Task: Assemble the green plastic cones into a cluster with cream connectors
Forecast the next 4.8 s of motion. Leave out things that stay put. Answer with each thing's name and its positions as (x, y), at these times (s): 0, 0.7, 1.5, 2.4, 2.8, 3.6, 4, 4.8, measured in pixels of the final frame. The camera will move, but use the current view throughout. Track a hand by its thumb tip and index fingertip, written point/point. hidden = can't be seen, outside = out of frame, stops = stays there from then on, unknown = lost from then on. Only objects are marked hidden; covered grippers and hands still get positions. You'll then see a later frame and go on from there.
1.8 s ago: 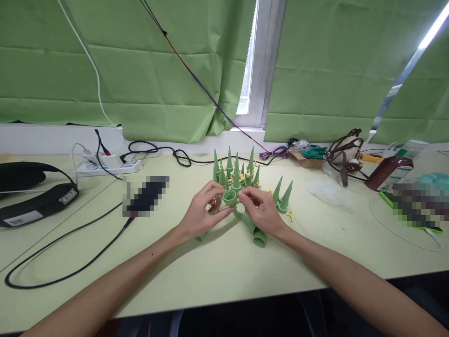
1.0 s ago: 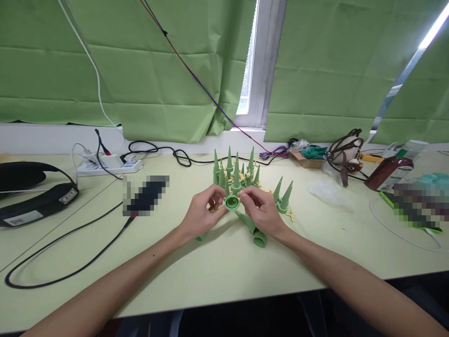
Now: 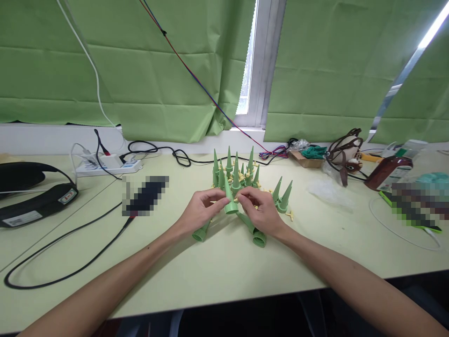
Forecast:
left hand: (229, 199)/(229, 203) (230, 208)/(230, 206) (230, 195)/(226, 214) (229, 209)/(228, 206) (225, 207)/(225, 208) (230, 200)/(222, 213) (232, 204)/(234, 203) (228, 208)/(236, 200)

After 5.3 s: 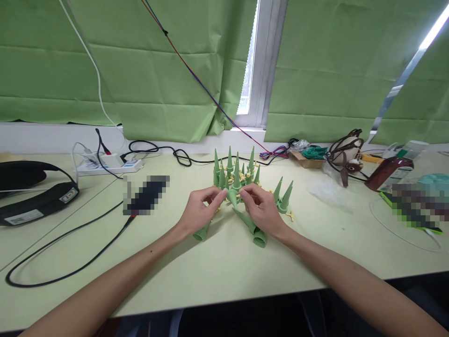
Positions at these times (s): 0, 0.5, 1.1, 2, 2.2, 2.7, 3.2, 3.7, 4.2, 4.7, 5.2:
left hand: (227, 191)/(224, 204) (231, 196)/(226, 209) (231, 207)/(229, 202) (222, 195)/(223, 216) (225, 195)/(219, 214) (232, 206)/(232, 207) (233, 211)/(234, 202) (230, 206)/(233, 195) (229, 197)/(227, 212) (233, 203)/(227, 206) (229, 208)/(231, 202)

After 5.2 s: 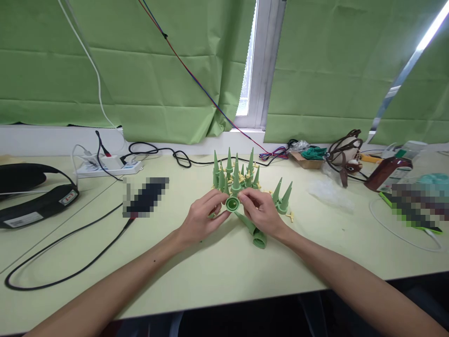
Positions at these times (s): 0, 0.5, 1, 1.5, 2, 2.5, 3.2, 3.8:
left hand: (229, 209)/(231, 203) (226, 204)/(225, 204) (226, 196)/(216, 214) (232, 208)/(231, 206) (229, 208)/(234, 198) (228, 195)/(228, 213) (234, 206)/(230, 201) (228, 207)/(229, 200)

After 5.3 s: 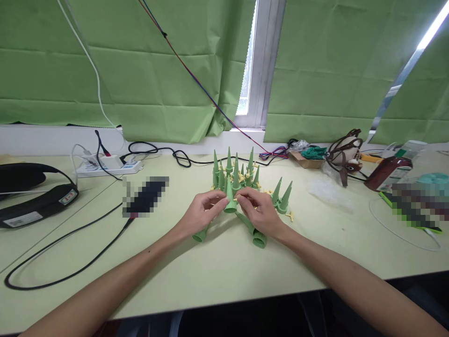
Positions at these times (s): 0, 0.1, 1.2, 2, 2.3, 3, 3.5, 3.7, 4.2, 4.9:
left hand: (229, 200)/(228, 206) (230, 201)/(229, 204) (228, 203)/(226, 198) (232, 202)/(226, 208) (234, 207)/(229, 199) (230, 206)/(227, 208) (228, 195)/(219, 215) (229, 197)/(221, 214) (232, 206)/(229, 207) (228, 197)/(225, 203)

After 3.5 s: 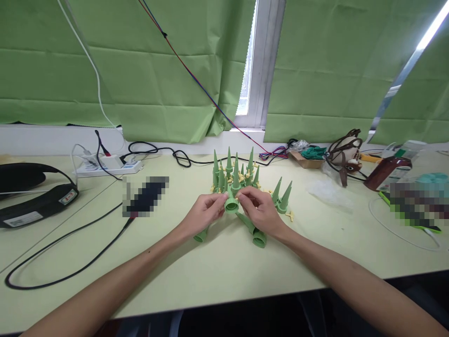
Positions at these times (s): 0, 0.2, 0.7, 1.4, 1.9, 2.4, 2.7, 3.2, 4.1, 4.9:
left hand: (228, 194)/(219, 215) (229, 196)/(221, 214) (232, 205)/(229, 207) (228, 197)/(225, 203) (231, 196)/(227, 212) (232, 205)/(227, 202) (232, 210)/(230, 203) (224, 200)/(221, 210) (234, 209)/(233, 208) (228, 204)/(236, 196)

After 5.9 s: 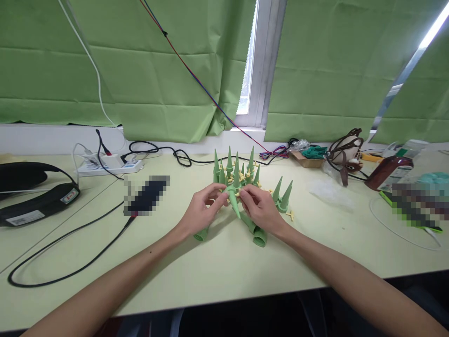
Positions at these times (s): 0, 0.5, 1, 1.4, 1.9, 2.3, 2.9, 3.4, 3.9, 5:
small cream connector: (239, 194) (238, 197) (238, 198) (237, 198) (237, 199) (238, 199) (239, 200) (238, 199) (237, 203) (238, 206)
left hand: (230, 194)/(228, 191) (233, 198)/(230, 200) (231, 210)/(231, 201) (219, 193)/(223, 210) (229, 197)/(216, 213) (235, 211)/(229, 208) (231, 208)/(238, 204) (236, 207)/(234, 212) (235, 209)/(239, 210) (233, 197)/(229, 209)
right hand: (241, 191)/(243, 204) (239, 195)/(244, 208) (241, 193)/(248, 211) (242, 192)/(248, 207) (239, 197)/(241, 208) (239, 194)/(248, 210) (239, 193)/(250, 212) (239, 196)/(251, 211) (237, 201)/(250, 212) (233, 207)/(247, 215)

